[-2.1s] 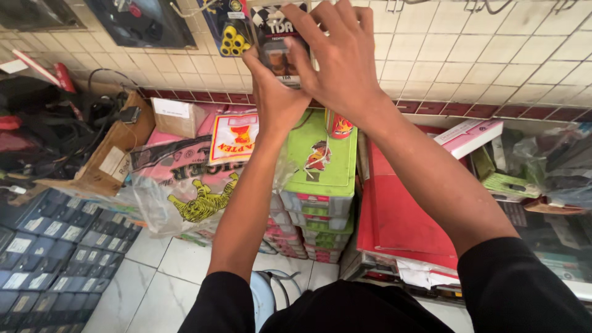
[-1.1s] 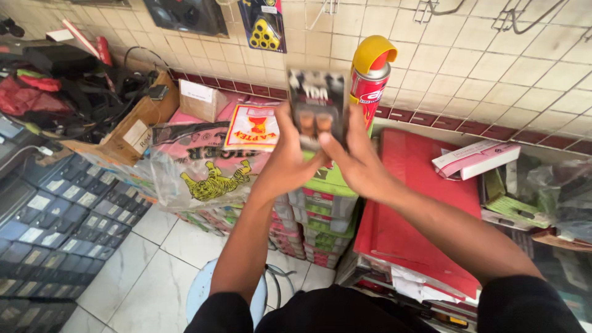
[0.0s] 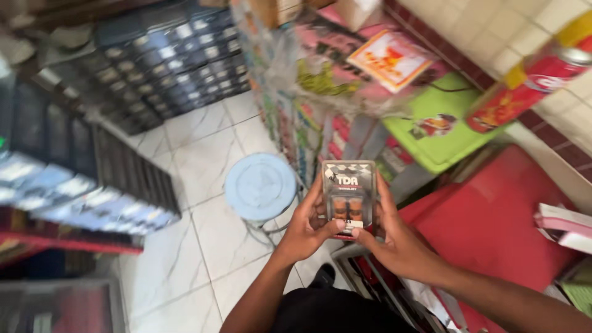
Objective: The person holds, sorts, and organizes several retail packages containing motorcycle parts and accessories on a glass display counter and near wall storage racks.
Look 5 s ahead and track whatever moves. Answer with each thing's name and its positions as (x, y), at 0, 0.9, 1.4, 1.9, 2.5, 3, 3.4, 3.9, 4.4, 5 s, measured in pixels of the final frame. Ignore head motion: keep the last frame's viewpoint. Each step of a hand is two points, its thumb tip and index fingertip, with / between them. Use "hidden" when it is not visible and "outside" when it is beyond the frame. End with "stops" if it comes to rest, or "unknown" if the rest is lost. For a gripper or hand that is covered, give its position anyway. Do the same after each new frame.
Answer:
black TDR roller pack: (349, 198) (195, 299) outside outside outside outside outside outside outside outside
left hand: (344, 224)/(323, 171) outside outside outside outside outside outside outside outside outside
right hand: (357, 233)/(378, 172) outside outside outside outside outside outside outside outside outside

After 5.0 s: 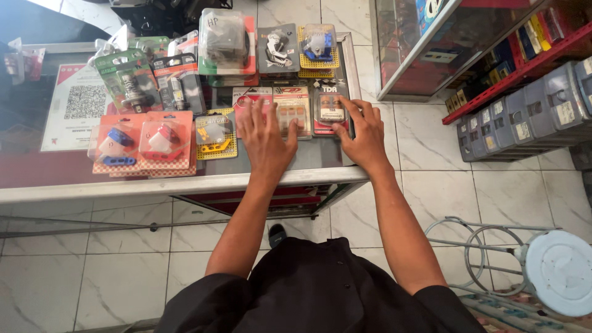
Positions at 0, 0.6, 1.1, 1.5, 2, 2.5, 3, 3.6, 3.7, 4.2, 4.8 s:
black TDR roller pack: (331, 107) (331, 107) (332, 105) (333, 105) (330, 105) (327, 106) (315, 98) stops
red HVS roller pack: (252, 111) (254, 112) (255, 112) (257, 112) (253, 112) (250, 113) (238, 106) stops
left hand: (294, 123)/(275, 106) (274, 123)/(267, 106) (272, 128)/(263, 107) (271, 130)/(264, 111) (271, 131)/(264, 115) (275, 137)/(269, 120) (261, 159)/(256, 142) (113, 183)/(71, 176) (100, 176)/(40, 166) (63, 167)/(54, 153) (103, 179)/(77, 109)
right hand: (333, 129)/(339, 98) (330, 133)/(337, 99) (316, 139)/(322, 106) (319, 136)/(322, 105) (315, 137)/(319, 105) (313, 138)/(320, 106) (297, 150)/(301, 124) (216, 188)/(211, 166) (198, 187)/(192, 168) (106, 194)/(99, 182) (95, 190)/(97, 175)

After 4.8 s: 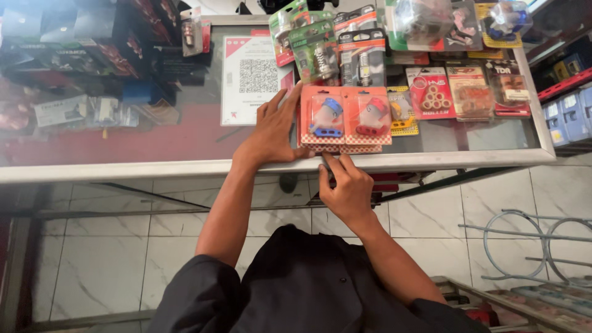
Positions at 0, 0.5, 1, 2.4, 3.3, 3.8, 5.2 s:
orange pack with blue part: (323, 116) (321, 115) (319, 115) (305, 96) stops
green LED bulb pack: (316, 56) (316, 56) (316, 56) (311, 45) (315, 45) (316, 43) (314, 48)
left hand: (311, 157)/(296, 86) (309, 149)/(290, 85) (302, 150)/(288, 89) (283, 46)/(286, 17) (285, 45)/(283, 15) (288, 41)/(281, 13) (288, 37)/(273, 17)
right hand: (322, 167)/(324, 152) (321, 168)/(322, 155) (325, 171)/(325, 158) (318, 52)/(334, 46) (314, 54)/(339, 48) stops

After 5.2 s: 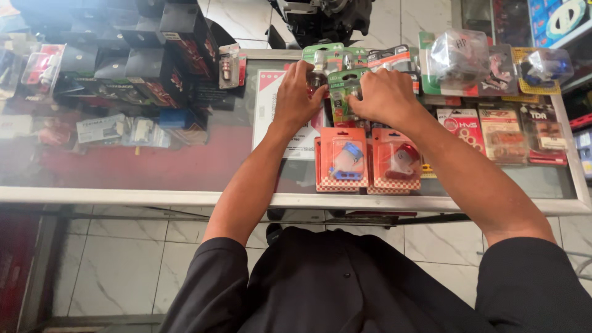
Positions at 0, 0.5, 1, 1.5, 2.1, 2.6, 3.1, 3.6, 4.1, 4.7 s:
orange pack with blue part: (344, 158) (344, 158) (344, 158) (344, 158) (344, 158) (344, 158) (333, 152) (335, 161) stops
green LED bulb pack: (348, 96) (351, 94) (354, 88) (380, 55) (353, 84) (353, 91) (355, 94) (354, 100) (356, 102) (358, 104)
green and red LED bulb pack: (320, 72) (327, 64) (333, 68) (339, 67) (345, 60) (347, 60) (347, 59) (348, 62) (350, 63) (352, 66)
left hand: (324, 87)/(311, 69) (330, 83)/(317, 65) (336, 88)/(327, 65) (350, 97)/(345, 70) (330, 91)/(342, 71) (334, 79)/(326, 50) (344, 89)/(330, 52) (343, 94)/(333, 56) (342, 97)/(329, 57) (322, 83)/(319, 60)
right hand: (348, 100)/(373, 96) (355, 97)/(374, 97) (361, 87)/(374, 93) (392, 51)/(396, 61) (356, 92)/(370, 96) (350, 101)/(368, 106) (326, 164)/(336, 135) (340, 186)/(327, 145) (349, 185)/(344, 142) (458, 153)/(458, 145)

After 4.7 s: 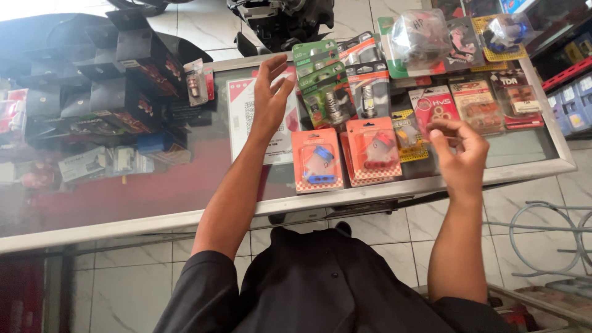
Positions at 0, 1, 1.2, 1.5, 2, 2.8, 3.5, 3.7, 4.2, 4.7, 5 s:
beige roller pack: (477, 107) (477, 107) (477, 107) (477, 107) (477, 107) (477, 107) (477, 107) (477, 107) (477, 107) (468, 106) (461, 111)
red HVS roller pack: (435, 111) (435, 111) (435, 111) (435, 111) (435, 111) (432, 111) (422, 116) stops
yellow carded part pack: (408, 136) (408, 136) (408, 136) (408, 136) (409, 143) (393, 148) stops
orange pack with red part: (374, 148) (368, 155) (367, 155) (364, 155) (356, 150) stops
left hand: (291, 80)/(284, 57) (298, 158)/(280, 143) (305, 162)/(288, 148) (310, 164)/(290, 148) (308, 130)/(283, 110) (308, 131)/(284, 111) (307, 134)/(283, 115) (306, 134)/(283, 117) (303, 137)/(280, 120) stops
right hand: (434, 130)/(433, 122) (378, 179)/(390, 161) (379, 180)/(389, 162) (379, 182)/(387, 163) (406, 158)/(412, 137) (435, 133)/(434, 114) (437, 134)/(427, 121) (444, 133)/(430, 122) (468, 123)/(466, 110) (465, 123)/(473, 106) (464, 127)/(473, 111)

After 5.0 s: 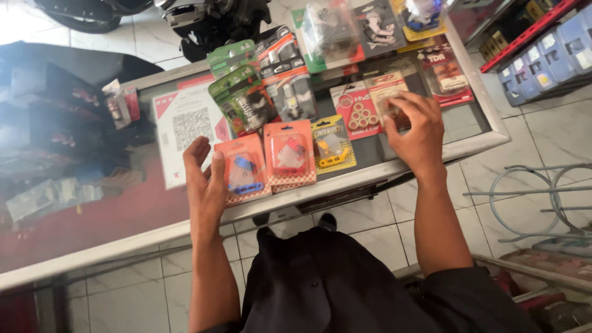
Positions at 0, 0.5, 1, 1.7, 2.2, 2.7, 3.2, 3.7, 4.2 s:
black TDR roller pack: (444, 71) (440, 83) (443, 94) (437, 92) (427, 81) (425, 89) (425, 89) (425, 89) hidden
left hand: (218, 154)/(201, 139) (213, 157)/(199, 143) (208, 159)/(197, 148) (205, 163)/(198, 151) (210, 167)/(203, 156) (232, 180)/(211, 170) (574, 197)/outside outside outside
right hand: (391, 115)/(397, 98) (434, 98)/(445, 77) (436, 109)/(454, 84) (420, 127)/(431, 102) (413, 115)/(422, 92) (470, 143)/(490, 118) (567, 204)/(590, 183) outside outside

